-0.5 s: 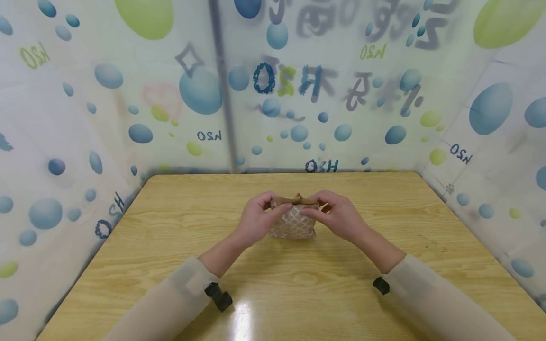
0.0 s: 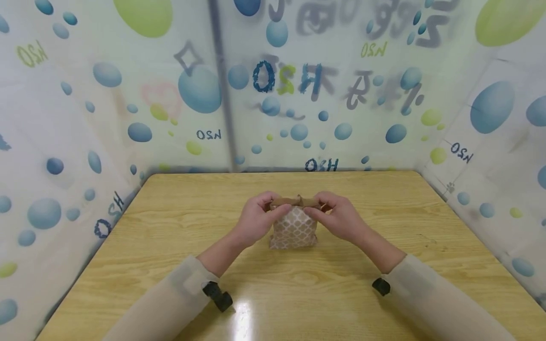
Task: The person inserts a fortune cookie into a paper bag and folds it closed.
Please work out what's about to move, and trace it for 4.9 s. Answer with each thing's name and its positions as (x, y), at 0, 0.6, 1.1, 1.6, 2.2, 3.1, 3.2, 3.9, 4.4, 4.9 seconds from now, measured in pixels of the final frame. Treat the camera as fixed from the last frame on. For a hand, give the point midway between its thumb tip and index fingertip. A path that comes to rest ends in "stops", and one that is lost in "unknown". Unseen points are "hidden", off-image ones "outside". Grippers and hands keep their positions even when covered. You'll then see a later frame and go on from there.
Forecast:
patterned brown paper bag: (293, 225) (294, 226) (297, 227) (295, 226) (295, 227) (295, 232) (295, 233) (295, 237) stops

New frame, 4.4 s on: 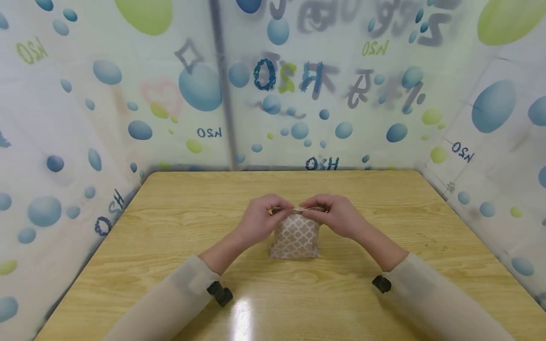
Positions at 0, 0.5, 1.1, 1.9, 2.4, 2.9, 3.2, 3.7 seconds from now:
patterned brown paper bag: (295, 234) (298, 236) (297, 245) (295, 233) (297, 233) (299, 235) (295, 237) (297, 240)
left hand: (288, 212) (291, 211) (292, 216) (283, 209) (280, 206) (278, 207) (275, 209) (275, 213)

